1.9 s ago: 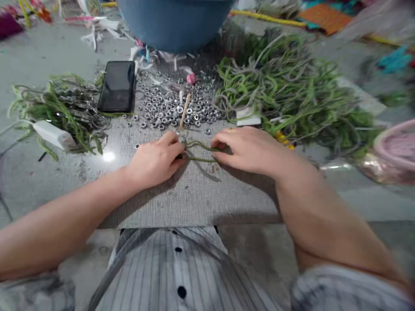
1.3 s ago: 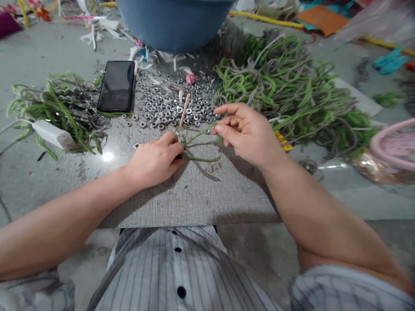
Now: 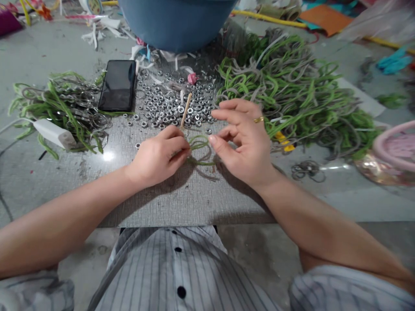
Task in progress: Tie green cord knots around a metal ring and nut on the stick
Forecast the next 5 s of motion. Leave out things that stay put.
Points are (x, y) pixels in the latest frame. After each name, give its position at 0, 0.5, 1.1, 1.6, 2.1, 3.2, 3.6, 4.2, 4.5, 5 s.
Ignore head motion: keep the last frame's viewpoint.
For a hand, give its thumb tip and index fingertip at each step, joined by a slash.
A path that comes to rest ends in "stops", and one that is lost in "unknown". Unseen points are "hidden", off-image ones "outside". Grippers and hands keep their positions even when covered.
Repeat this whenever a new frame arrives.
green and gray knotted cord: (196, 149) (194, 145) (193, 146) (193, 146) (187, 154) stops
left hand: (187, 150)/(186, 152) (189, 148)/(187, 155) (191, 148)/(182, 161) (186, 151)/(187, 155) (178, 162)/(177, 155) (174, 156)/(181, 153) (173, 155)/(176, 157) (177, 155)/(179, 157) (177, 155)/(176, 159) (177, 157)/(177, 161)
right hand: (207, 138)/(201, 120) (195, 151)/(187, 155) (192, 153)/(189, 160) (193, 153)/(190, 158) (189, 162)/(187, 166) (190, 160)/(189, 165) (191, 156)/(190, 160) (188, 155)/(188, 161) (188, 156)/(187, 161) (185, 160)/(183, 156)

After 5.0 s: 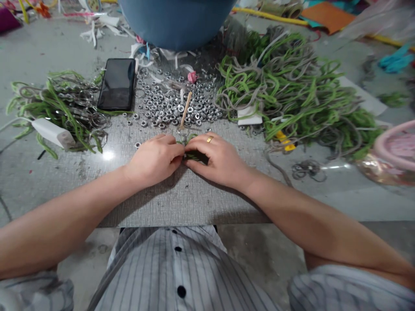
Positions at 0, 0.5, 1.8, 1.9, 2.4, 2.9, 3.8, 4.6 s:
green and gray knotted cord: (185, 151) (183, 152) (183, 152) (181, 152) (177, 152) (174, 152) (182, 153) (188, 155)
left hand: (177, 156)/(177, 160) (171, 153)/(175, 156) (167, 154)/(168, 157) (168, 153)/(169, 157) (164, 153)/(166, 158) (154, 148)/(153, 155) (141, 153)/(139, 156) (181, 160)/(178, 154)
right hand: (185, 159)/(183, 156) (187, 158)/(185, 157) (200, 152)/(188, 150) (191, 156)/(181, 151) (183, 159)/(178, 154) (189, 161)/(181, 154) (205, 150)/(196, 143) (194, 177)/(188, 179)

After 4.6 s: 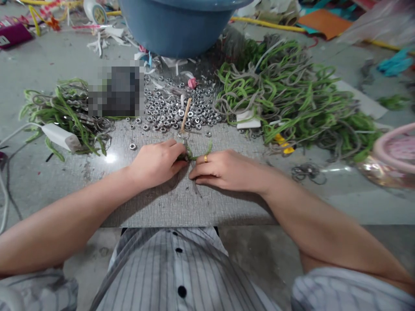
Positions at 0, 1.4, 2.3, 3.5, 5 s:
right hand: (195, 179)/(189, 181) (190, 157)/(183, 158) (191, 154)/(187, 156) unknown

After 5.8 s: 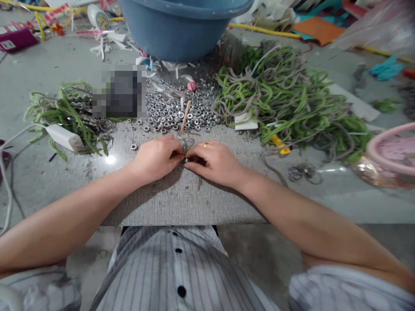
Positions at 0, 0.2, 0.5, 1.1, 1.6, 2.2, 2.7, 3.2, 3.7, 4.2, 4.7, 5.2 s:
left hand: (178, 156)/(179, 157) (179, 156)/(179, 158) (179, 160)/(181, 160) (177, 157)/(179, 163) (177, 157)/(179, 161) (178, 158)/(179, 161) (180, 162)/(179, 162) (180, 163)/(176, 156) (185, 176)/(180, 140) (181, 189)/(177, 141) (180, 186)/(168, 141) (183, 178)/(170, 140)
right hand: (183, 164)/(185, 160) (184, 165)/(186, 161) (185, 165)/(187, 162) (187, 164)/(187, 167) (184, 168)/(183, 168) (184, 178)/(184, 181) (184, 183)/(183, 186) (190, 160)/(184, 155) (186, 167)/(188, 141) (185, 176)/(191, 140) (184, 172)/(201, 138) (193, 153)/(195, 137)

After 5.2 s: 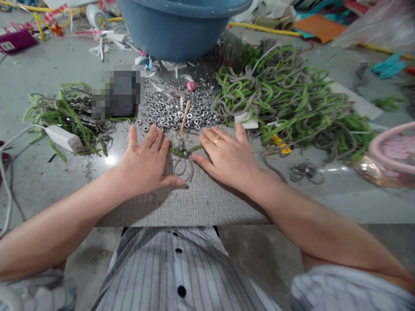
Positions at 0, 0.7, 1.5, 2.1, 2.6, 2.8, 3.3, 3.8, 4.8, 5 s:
left hand: (183, 178)/(170, 141) (165, 150)/(166, 152) (152, 152)/(156, 156) (177, 160)/(165, 157) (174, 162)/(169, 164) (171, 165)/(166, 169) (163, 180)/(158, 186) (175, 156)/(180, 145) (181, 160)/(171, 155) (181, 163)/(172, 157)
right hand: (192, 153)/(195, 137) (195, 150)/(194, 154) (209, 155)/(206, 156) (185, 161)/(188, 154) (187, 157)/(188, 157) (190, 155)/(189, 158) (194, 164)/(195, 169) (196, 159)/(194, 162) (202, 157)/(194, 158) (194, 161)/(194, 158)

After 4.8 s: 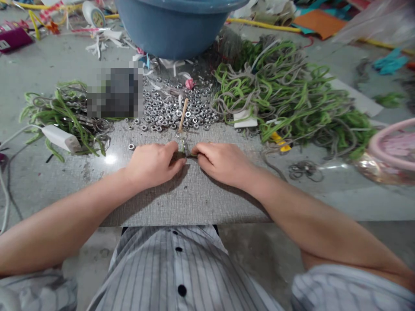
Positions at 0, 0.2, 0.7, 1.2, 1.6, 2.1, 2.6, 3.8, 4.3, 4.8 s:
left hand: (180, 159)/(170, 154) (180, 162)/(170, 156) (171, 166)/(170, 166) (179, 159)/(169, 160) (166, 159)/(175, 153) (182, 165)/(170, 158) (171, 167)/(169, 167) (163, 159)/(174, 154) (161, 158)/(175, 154) (160, 156)/(174, 153)
right hand: (200, 156)/(193, 157) (193, 160)/(193, 157) (197, 162)/(197, 164) (191, 158)/(198, 162) (199, 158)/(186, 153) (190, 159)/(193, 155) (197, 167)/(203, 171) (194, 157)/(184, 154) stops

